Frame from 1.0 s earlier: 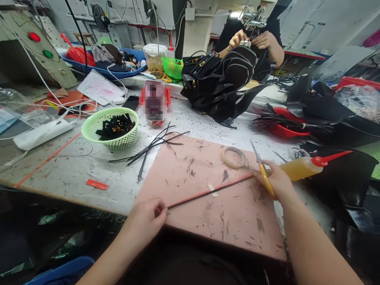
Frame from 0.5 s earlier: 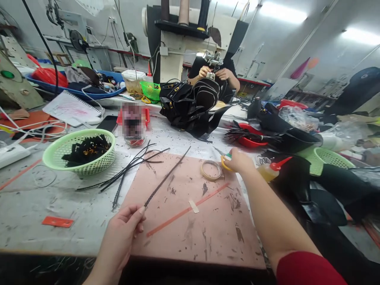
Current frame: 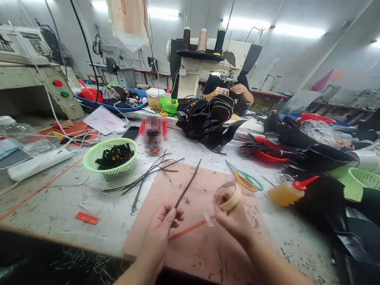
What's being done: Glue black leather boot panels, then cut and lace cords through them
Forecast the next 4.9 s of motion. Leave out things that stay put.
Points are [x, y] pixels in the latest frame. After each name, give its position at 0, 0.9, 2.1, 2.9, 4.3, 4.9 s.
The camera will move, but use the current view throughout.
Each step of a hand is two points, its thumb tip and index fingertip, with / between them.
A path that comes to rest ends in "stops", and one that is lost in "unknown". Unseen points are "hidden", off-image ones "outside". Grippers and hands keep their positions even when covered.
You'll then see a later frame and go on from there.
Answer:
roll of masking tape: [228, 197] [227, 234] [215, 231] [217, 228] [220, 237] [240, 191]
long black braided cord: [185, 190] [193, 204] [190, 202] [205, 210] [206, 245] [190, 242]
left hand: [177, 207]/[177, 214] [187, 223]/[186, 227] [183, 221]/[187, 226] [190, 226]/[186, 230] [189, 226]/[188, 238] [189, 226]/[183, 234]
right hand: [216, 206]/[222, 207] [196, 220]/[193, 223] [186, 221]/[195, 224] [190, 226]/[194, 227] [189, 224]/[189, 230] [226, 192]/[215, 185]

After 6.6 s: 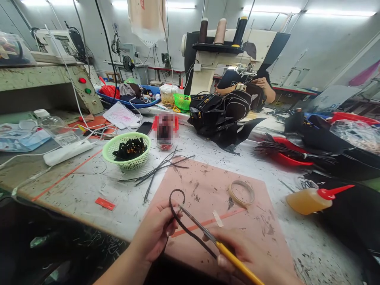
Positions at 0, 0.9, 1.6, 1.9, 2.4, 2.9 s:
scissors with yellow and green handles: [220, 245] [202, 234] [188, 228] [180, 183] [167, 172] [182, 153]
long black braided cord: [177, 218] [163, 216] [158, 246] [136, 229] [132, 214] [107, 220]
short black cord piece: hidden hidden [156, 211] [151, 190] [150, 182] hidden
left hand: [181, 208]/[177, 210] [174, 203]/[171, 209] [162, 195]/[158, 205] [125, 200]/[120, 198] [138, 196]/[134, 198] [114, 184]/[115, 186]
right hand: [215, 261]/[203, 248] [206, 247]/[197, 239] [182, 254]/[182, 220] [184, 182]/[176, 171] [172, 172]/[167, 163] [184, 157]/[181, 145]

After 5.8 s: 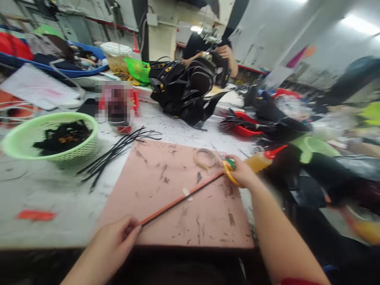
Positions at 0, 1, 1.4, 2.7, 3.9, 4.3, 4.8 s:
scissors with yellow and green handles: [228, 168] [230, 168] [215, 140] [215, 152] stops
roll of masking tape: [205, 158] [205, 158] [205, 158] [193, 207] [181, 211] [180, 215] [182, 219]
long black braided cord: [178, 203] [179, 203] [156, 167] [162, 184] [160, 186] [159, 186] [162, 186]
left hand: [142, 226]/[137, 233] [137, 236]/[135, 243] [143, 193]/[138, 198] [158, 208]/[154, 212] [154, 207]/[154, 212] [153, 210]/[157, 211] [151, 210]/[143, 216]
right hand: [224, 171]/[224, 160] [224, 172]/[224, 161] [214, 141]/[215, 129] [168, 206]/[166, 206] [156, 209]/[168, 203] [157, 206]/[170, 206] [155, 212]/[155, 214]

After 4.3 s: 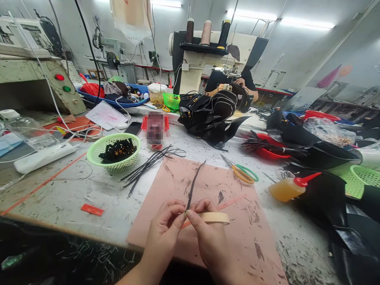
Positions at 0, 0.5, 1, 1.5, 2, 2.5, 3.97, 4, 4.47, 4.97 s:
scissors with yellow and green handles: [240, 171] [240, 171] [240, 171] [240, 171] [240, 171] [240, 171] [195, 231] [195, 231] [201, 199] [163, 175]
roll of masking tape: [214, 218] [217, 218] [219, 213] [218, 215] [216, 216] [220, 178] stops
long black braided cord: [191, 194] [195, 194] [210, 207] [211, 213] [191, 220] [177, 189] [151, 191] [151, 191] [110, 249] [99, 255]
short black cord piece: hidden hidden hidden hidden hidden hidden hidden hidden [156, 180] [137, 193]
left hand: [186, 214]/[189, 216] [188, 211]/[180, 216] [192, 215]/[187, 221] [192, 222]/[190, 228] [191, 218]/[187, 226] [184, 211]/[180, 221] [164, 200]/[162, 207] [164, 200]/[162, 206] [133, 201]/[131, 207] [112, 211]/[117, 214]
right hand: [190, 210]/[200, 214] [189, 215]/[188, 217] [189, 214]/[195, 218] [191, 221]/[187, 227] [188, 216]/[189, 223] [214, 184]/[214, 186] [192, 244]/[184, 233] [191, 243]/[184, 234] [193, 201]/[191, 191] [164, 173]/[158, 169]

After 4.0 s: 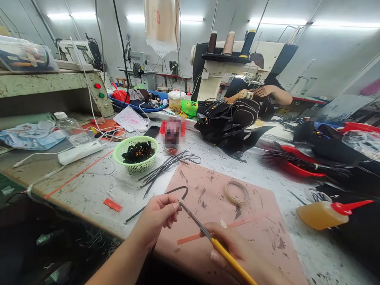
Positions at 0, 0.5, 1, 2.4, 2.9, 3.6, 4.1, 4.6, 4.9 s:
scissors with yellow and green handles: [215, 241] [218, 208] [179, 178] [364, 204] [285, 200] [280, 209] [281, 208] [258, 171] [256, 181]
long black braided cord: [169, 192] [129, 242] [118, 246] [258, 214] [214, 221] [214, 233] [215, 233] [197, 191] [199, 192]
short black cord piece: hidden [174, 182] [154, 192] hidden hidden hidden hidden hidden hidden
left hand: [182, 203]/[180, 210] [152, 200]/[149, 205] [131, 206]/[134, 210] unknown
right hand: [208, 254]/[199, 242] [209, 209]/[206, 198] [180, 176]/[175, 171] [321, 207]/[321, 184] [276, 205]/[274, 190] [273, 213]/[273, 200] [275, 215]/[275, 202] [256, 172]/[263, 162] [253, 189]/[251, 186]

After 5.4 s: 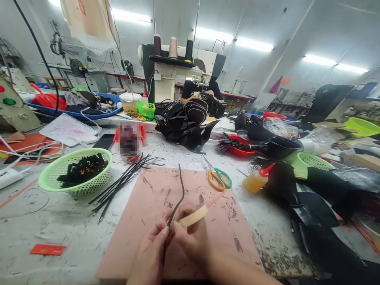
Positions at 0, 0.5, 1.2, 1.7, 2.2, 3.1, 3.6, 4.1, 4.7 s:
roll of masking tape: [193, 216] [196, 227] [192, 231] [194, 230] [196, 231] [195, 225] [205, 239] [196, 191] [199, 192]
long black braided cord: [176, 206] [170, 212] [170, 210] [165, 210] [168, 209] [184, 229] [189, 258] [166, 209] [86, 266]
left hand: [171, 225]/[167, 228] [165, 227]/[161, 229] [161, 231]/[158, 236] [159, 239]/[162, 238] [163, 236]/[158, 241] [166, 248]/[166, 258] [169, 255]/[166, 270] [156, 234]/[153, 249] [114, 207]/[116, 211]
right hand: [177, 224]/[181, 225] [173, 225]/[168, 224] [161, 234]/[171, 234] [163, 234]/[169, 227] [164, 235]/[165, 240] [163, 245]/[161, 252] [168, 247]/[167, 253] [194, 193]/[196, 196] [212, 184]/[211, 169]

